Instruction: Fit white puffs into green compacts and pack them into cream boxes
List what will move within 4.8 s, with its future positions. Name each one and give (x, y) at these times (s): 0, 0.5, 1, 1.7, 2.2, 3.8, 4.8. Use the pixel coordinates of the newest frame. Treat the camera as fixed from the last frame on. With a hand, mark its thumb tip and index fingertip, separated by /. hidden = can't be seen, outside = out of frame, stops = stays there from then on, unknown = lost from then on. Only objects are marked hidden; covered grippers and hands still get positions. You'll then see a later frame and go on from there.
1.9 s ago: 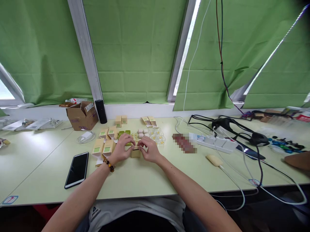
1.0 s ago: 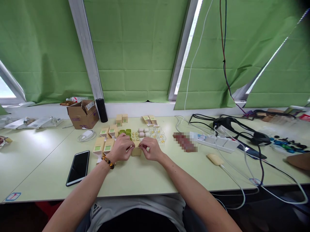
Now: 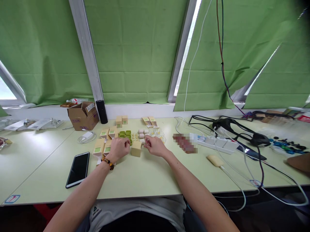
cream box with green label: (137, 149) (138, 148) (138, 148) (140, 149) (134, 124) (125, 118) (125, 118)
left hand: (126, 144)/(130, 145) (127, 146)/(131, 146) (128, 144)/(131, 146) (137, 150)/(143, 141) (132, 126)/(137, 118) (134, 132)/(132, 128) (126, 125)/(127, 124)
right hand: (146, 145)/(147, 144) (145, 146)/(147, 144) (149, 146)/(147, 147) (144, 154)/(148, 153) stops

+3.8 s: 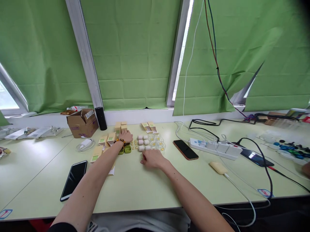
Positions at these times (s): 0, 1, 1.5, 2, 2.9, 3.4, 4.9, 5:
green compact: (127, 149) (127, 149) (127, 149) (128, 150) (137, 146) (135, 147) (127, 141) (127, 141)
left hand: (133, 138)/(132, 134) (125, 131)/(125, 130) (127, 152)/(126, 154) (126, 155)/(128, 156) (133, 152)/(136, 154) (132, 151)/(134, 141) (130, 145)/(125, 138) (130, 145)/(125, 138)
right hand: (143, 162)/(146, 160) (142, 162)/(146, 160) (142, 162)/(145, 161) (142, 161)/(146, 161) (137, 152)/(137, 142) (138, 148)/(135, 149) (141, 149)/(138, 148) (140, 150)/(137, 149)

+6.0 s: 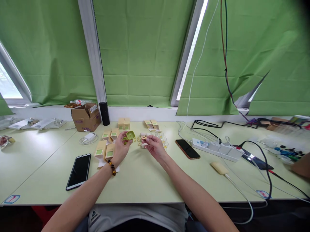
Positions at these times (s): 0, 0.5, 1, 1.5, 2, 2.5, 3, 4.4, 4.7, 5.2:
green compact: (130, 135) (134, 138) (137, 140) (137, 141) (139, 143) (139, 144) (139, 143) (140, 143) (140, 142) (141, 140)
small gold ring fitting: (143, 138) (146, 139) (146, 138) (142, 140) (141, 142) (141, 143) (141, 143) (136, 140) (135, 139) hidden
left hand: (132, 139)/(128, 132) (135, 141)/(132, 134) (136, 145)/(136, 136) (137, 145)/(137, 135) (139, 147)/(141, 137) (139, 147)/(141, 138) (139, 147)/(141, 138) (136, 142)/(136, 144) (134, 140)/(134, 142) (138, 146)/(139, 135)
right hand: (146, 139)/(146, 139) (147, 139)/(149, 139) (147, 137)/(147, 137) (143, 142)/(142, 140) (144, 144)/(140, 142) (143, 143)/(139, 144) (142, 144)/(138, 143) (140, 147)/(141, 140) (140, 146)/(142, 138) (142, 145)/(142, 136)

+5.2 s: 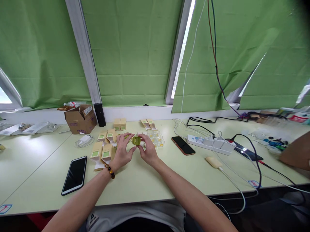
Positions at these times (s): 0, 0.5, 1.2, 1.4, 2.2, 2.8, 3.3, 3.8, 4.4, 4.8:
green compact: (137, 140) (135, 141) (135, 141) (135, 141) (136, 139) (136, 140) (135, 141) (129, 137) (127, 135) (127, 135)
left hand: (134, 146)/(134, 135) (134, 144)/(134, 136) (133, 144)/(134, 136) (133, 144)/(134, 136) (134, 145)/(132, 133) (133, 146)/(135, 135) (135, 145)/(134, 138) (130, 137)/(130, 138) (124, 135)/(127, 135) (123, 135)/(126, 136)
right hand: (139, 144)/(138, 135) (139, 145)/(134, 141) (140, 145)/(134, 140) (139, 145)/(134, 142) (137, 144)/(140, 136) (141, 137)/(138, 142) (143, 136)/(140, 143) (143, 144)/(141, 139) (142, 144)/(139, 142) (141, 146)/(137, 146)

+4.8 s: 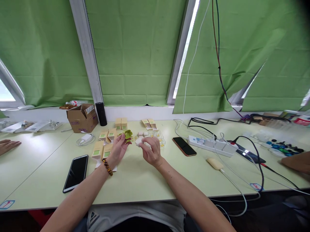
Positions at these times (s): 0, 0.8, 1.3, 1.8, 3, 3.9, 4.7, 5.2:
green compact: (128, 135) (129, 136) (129, 136) (132, 137) (135, 140) (137, 141) (132, 138) (134, 140)
left hand: (125, 134)/(127, 135) (125, 135)/(129, 136) (126, 135)/(130, 136) (132, 141)/(133, 135) (137, 146)/(134, 136) (137, 146)/(136, 136) (135, 141)/(130, 134) (137, 144)/(139, 137)
right hand: (142, 145)/(138, 145) (148, 135)/(149, 134) (141, 141)/(142, 136) (142, 139)/(146, 132) (139, 141)/(144, 135) (140, 139)/(143, 137) (136, 146)/(138, 137) (138, 145)/(135, 139)

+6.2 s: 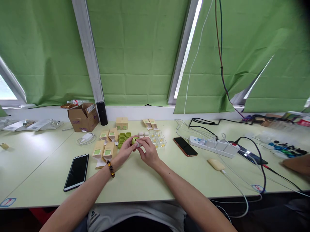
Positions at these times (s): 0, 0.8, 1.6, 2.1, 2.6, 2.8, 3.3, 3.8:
right hand: (139, 146)/(136, 140) (139, 146)/(136, 140) (140, 146)/(137, 141) (139, 147)/(136, 140) (137, 147)/(135, 138) (137, 147)/(134, 138) (138, 147)/(136, 138) (136, 147)/(140, 135)

